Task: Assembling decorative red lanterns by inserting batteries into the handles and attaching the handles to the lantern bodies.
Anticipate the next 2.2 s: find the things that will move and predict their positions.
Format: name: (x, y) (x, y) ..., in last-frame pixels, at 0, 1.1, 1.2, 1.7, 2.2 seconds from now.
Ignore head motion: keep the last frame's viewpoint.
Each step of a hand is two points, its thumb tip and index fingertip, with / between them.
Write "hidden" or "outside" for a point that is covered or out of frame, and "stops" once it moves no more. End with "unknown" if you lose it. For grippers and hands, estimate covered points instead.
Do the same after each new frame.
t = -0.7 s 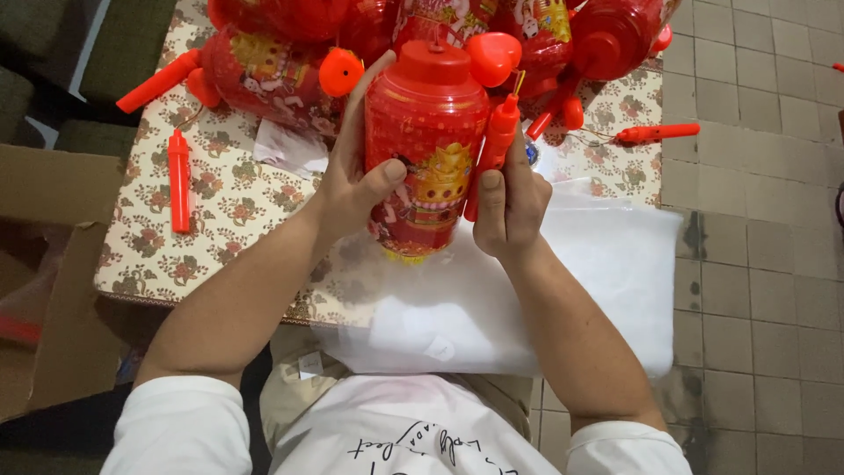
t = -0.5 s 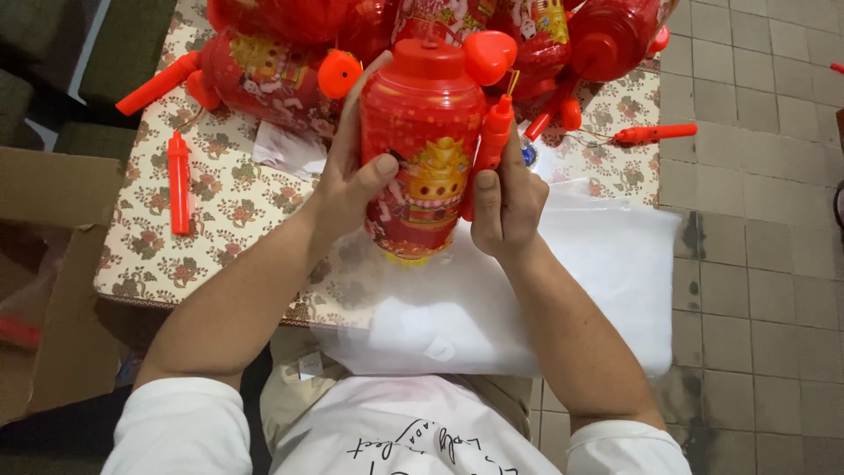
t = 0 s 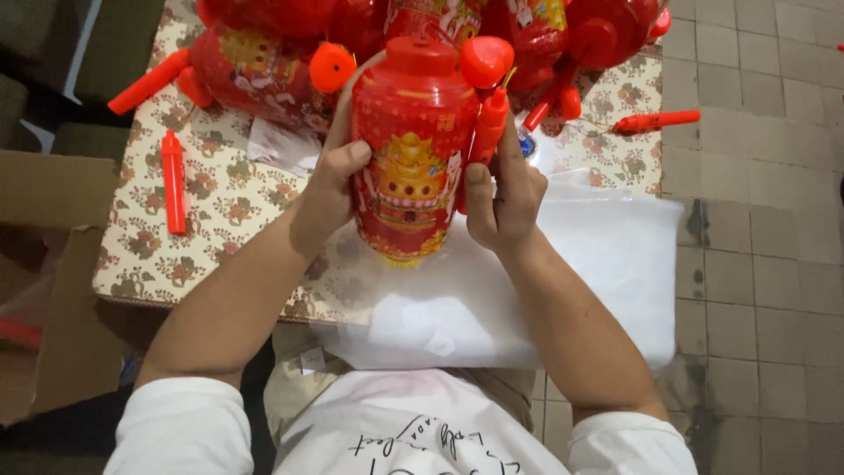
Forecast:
red printed lantern body: (411, 148) (411, 148) (411, 148) (367, 146) (329, 193)
red lantern handle with heart-shaped piece: (487, 136) (482, 137) (482, 137) (523, 111) (486, 113)
left hand: (373, 140)/(392, 60) (378, 140)/(386, 50) (376, 138)/(386, 52) (342, 142)/(343, 46) (334, 231)/(369, 151)
right hand: (479, 166)/(505, 111) (479, 170)/(501, 112) (479, 172)/(501, 115) (519, 144)/(540, 96) (493, 146)/(503, 98)

